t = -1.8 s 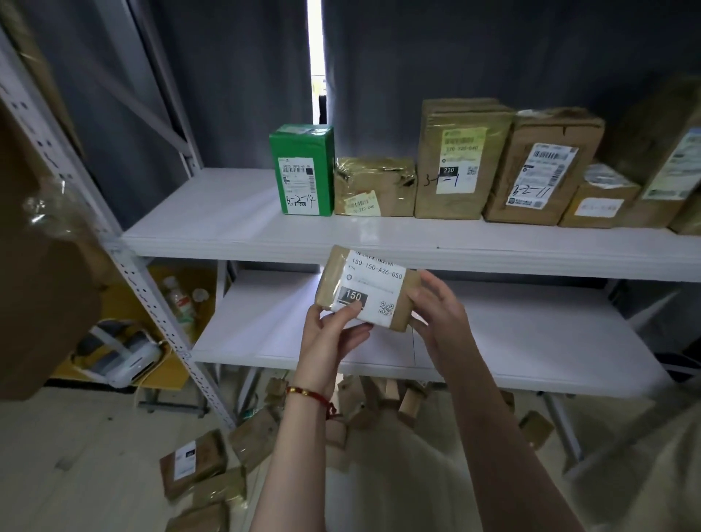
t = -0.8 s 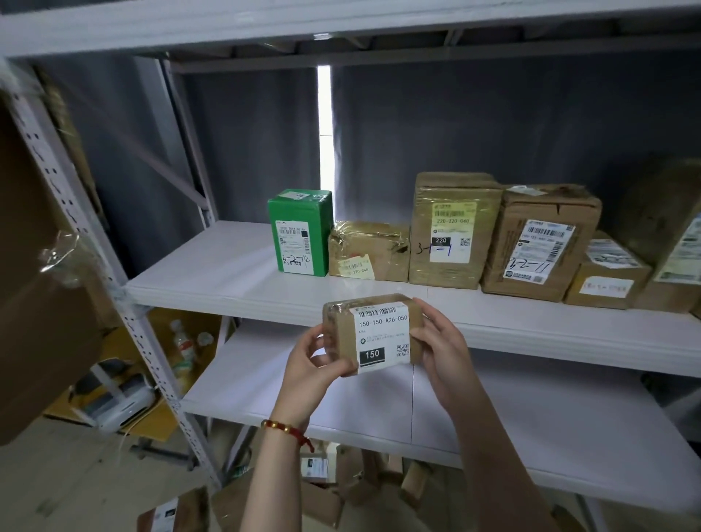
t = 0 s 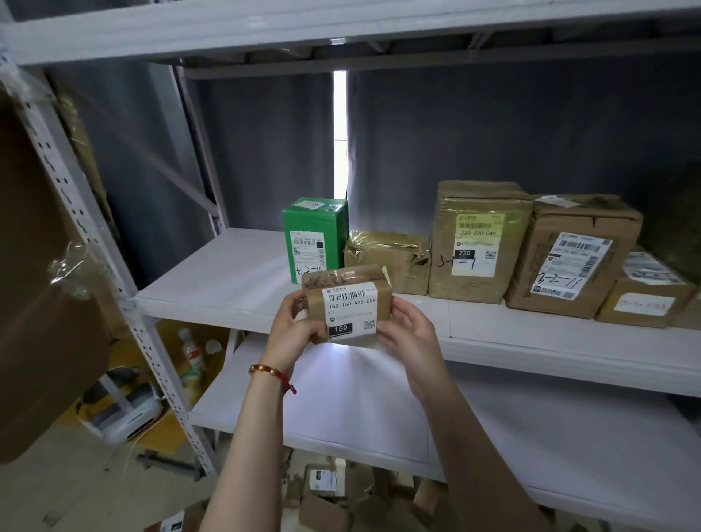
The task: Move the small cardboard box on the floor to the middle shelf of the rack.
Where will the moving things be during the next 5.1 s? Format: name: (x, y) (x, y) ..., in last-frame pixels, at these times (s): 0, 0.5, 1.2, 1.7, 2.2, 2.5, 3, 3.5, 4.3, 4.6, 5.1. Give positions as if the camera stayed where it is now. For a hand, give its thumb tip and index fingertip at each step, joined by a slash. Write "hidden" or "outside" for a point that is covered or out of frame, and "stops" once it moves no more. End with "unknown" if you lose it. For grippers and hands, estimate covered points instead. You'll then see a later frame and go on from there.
small flat cardboard box with 150 label: (347, 303) (316, 296) (236, 272) (259, 258) (258, 258) (258, 258) (258, 258) hidden hidden hidden hidden
left hand: (322, 333)/(317, 296) (294, 313)/(298, 292) (263, 281)/(202, 262) (265, 281)/(231, 240) (271, 306)/(238, 270) (315, 329)/(306, 301) (482, 459)/(490, 429) outside/(632, 521) outside outside outside
right hand: (378, 325)/(384, 297) (338, 319)/(346, 297) (281, 317)/(281, 296) (285, 315)/(285, 294) (284, 320)/(284, 301) (326, 342)/(324, 334) (518, 500)/(511, 489) outside outside outside outside

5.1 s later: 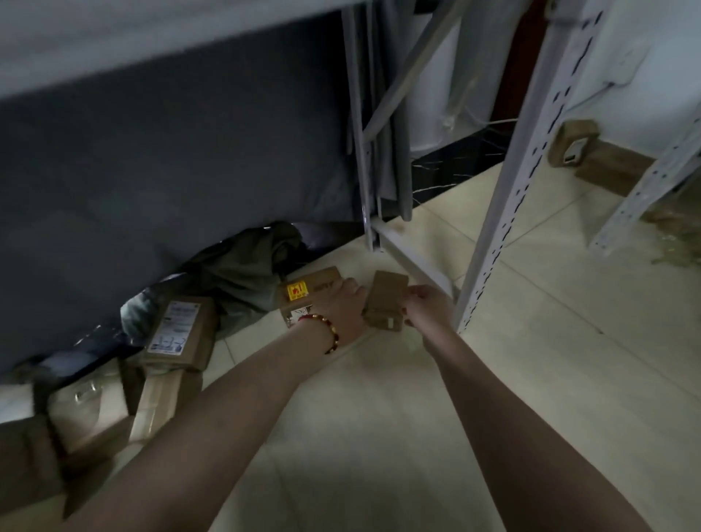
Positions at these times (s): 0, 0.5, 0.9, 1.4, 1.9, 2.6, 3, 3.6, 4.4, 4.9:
small cardboard box marked 3-1-3: (386, 299) (386, 299) (388, 298) (387, 296) (387, 298) (391, 322) (393, 330) (312, 496) hidden hidden
left hand: (368, 316)/(363, 291) (384, 324)/(374, 298) (395, 326)/(392, 291) (403, 327)/(387, 288) (402, 319)/(389, 295) (402, 339)/(368, 303) (412, 345)/(363, 319) unknown
right hand: (406, 301)/(401, 301) (408, 294)/(399, 305) (411, 295)/(397, 298) (414, 298)/(408, 301) (420, 307)/(410, 316) (424, 315)/(420, 331) (445, 305)/(432, 326) unknown

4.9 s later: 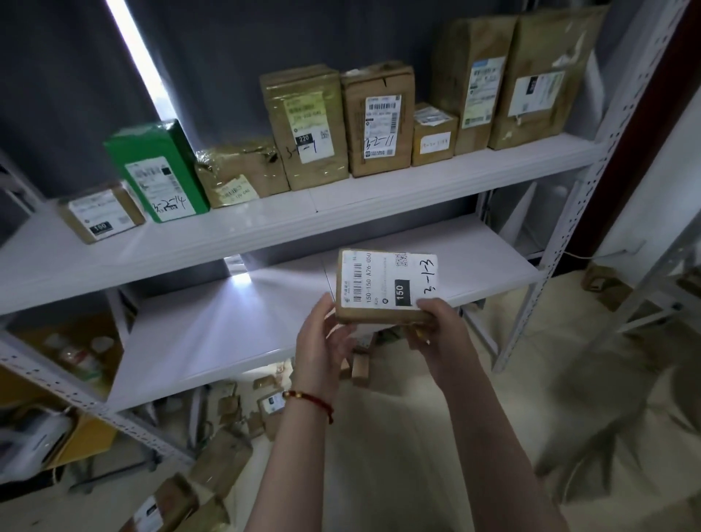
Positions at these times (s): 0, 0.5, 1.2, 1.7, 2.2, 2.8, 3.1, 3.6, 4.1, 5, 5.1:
small cardboard box marked 3-1-3: (386, 286) (350, 235) (289, 179) (205, 214) (26, 242) outside (10, 226) (26, 215) stops
left hand: (332, 298)/(351, 307) (348, 260)/(328, 248) (304, 206)/(248, 189) (241, 248)/(175, 244) (77, 279)/(37, 269) (17, 272)/outside (22, 257)/(8, 251) (49, 245)/(17, 249) (64, 246)/(23, 243) (269, 312)/(235, 303) (275, 321)/(243, 312)
right hand: (412, 302)/(409, 301) (372, 269)/(377, 234) (318, 215)/(313, 180) (270, 230)/(264, 207) (136, 236)/(129, 212) (119, 229)/(114, 222) (120, 231)/(126, 225) (145, 233)/(139, 225) (154, 233)/(149, 227) (298, 292)/(290, 290) (304, 304)/(296, 302)

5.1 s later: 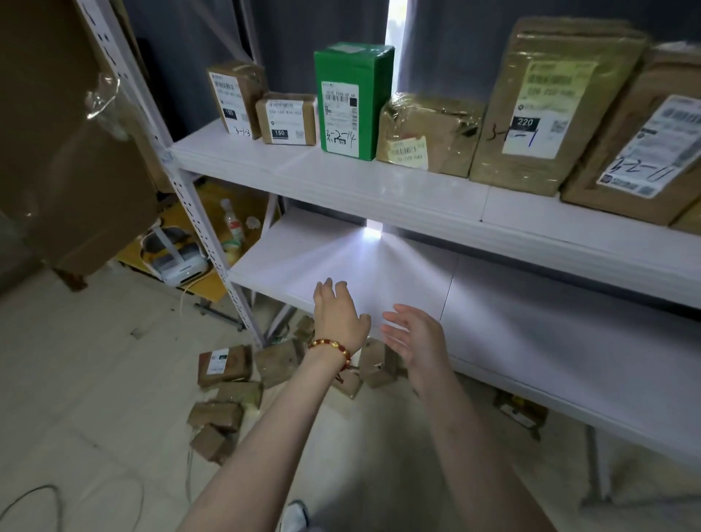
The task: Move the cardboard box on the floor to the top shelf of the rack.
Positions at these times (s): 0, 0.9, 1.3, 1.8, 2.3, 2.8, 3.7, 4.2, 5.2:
taped cardboard box marked 3-1-13: (378, 363) (378, 363) (378, 363) (374, 369) (374, 368) (332, 363) (265, 370) (215, 334) (351, 198)
left hand: (363, 311)/(341, 281) (340, 377)/(331, 359) (339, 387)/(330, 376) (346, 381)/(340, 374) (335, 381)/(327, 378) (335, 369)/(326, 367) (265, 377)/(265, 372) (217, 346)/(221, 342) (388, 241)/(288, 208)
right hand: (399, 315)/(392, 307) (378, 381)/(380, 381) (370, 386)/(372, 389) (375, 372)/(392, 378) (378, 368)/(394, 375) (344, 377)/(359, 364) (296, 374)/(291, 364) (262, 340)/(259, 324) (379, 244)/(376, 213)

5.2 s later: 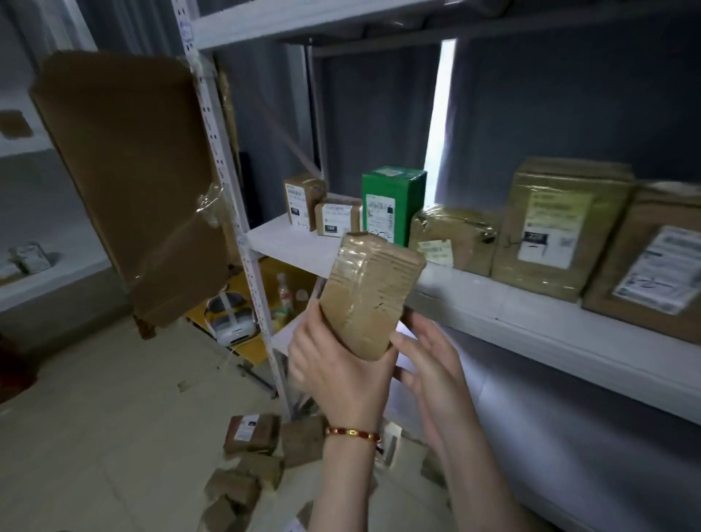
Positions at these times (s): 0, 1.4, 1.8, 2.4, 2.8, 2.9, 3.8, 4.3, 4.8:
taped cardboard box marked 3-1-13: (369, 294) (565, 282) (552, 272) (507, 287) (554, 147) (569, 84) outside outside outside
left hand: (395, 332)/(320, 297) (515, 323)/(536, 283) (502, 301)/(516, 278) (492, 288)/(494, 242) (525, 125)/(517, 89) (530, 54)/(519, 21) outside outside outside
right hand: (386, 334)/(387, 308) (542, 290)/(607, 302) (517, 272)/(610, 285) (549, 315)/(587, 266) (641, 116)/(668, 81) (686, 24)/outside outside outside outside

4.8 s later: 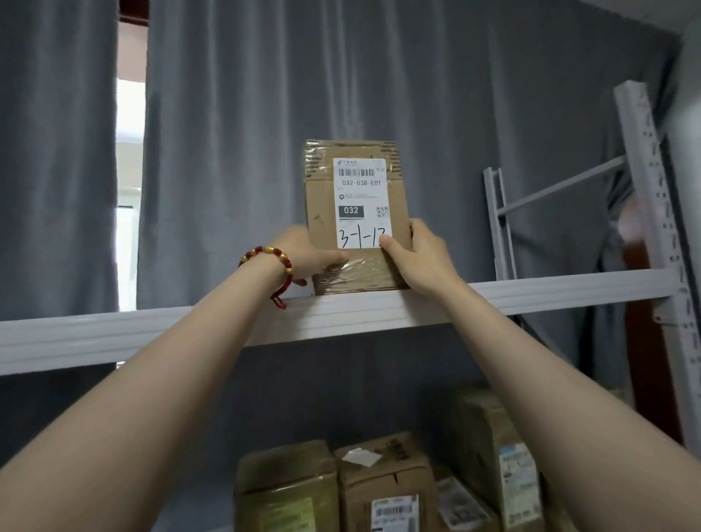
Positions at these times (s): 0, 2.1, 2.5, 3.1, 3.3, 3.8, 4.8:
taped cardboard box marked 3-1-13: (356, 216) (552, 218) (549, 218) (568, 217) (581, 225) hidden hidden
left hand: (351, 251)/(335, 243) (536, 263)/(516, 257) unknown
right hand: (383, 232)/(396, 225) (568, 257)/(590, 238) (542, 253)/(596, 238) (560, 246)/(597, 236) (571, 279)/(580, 264) (384, 440)/(396, 414) unknown

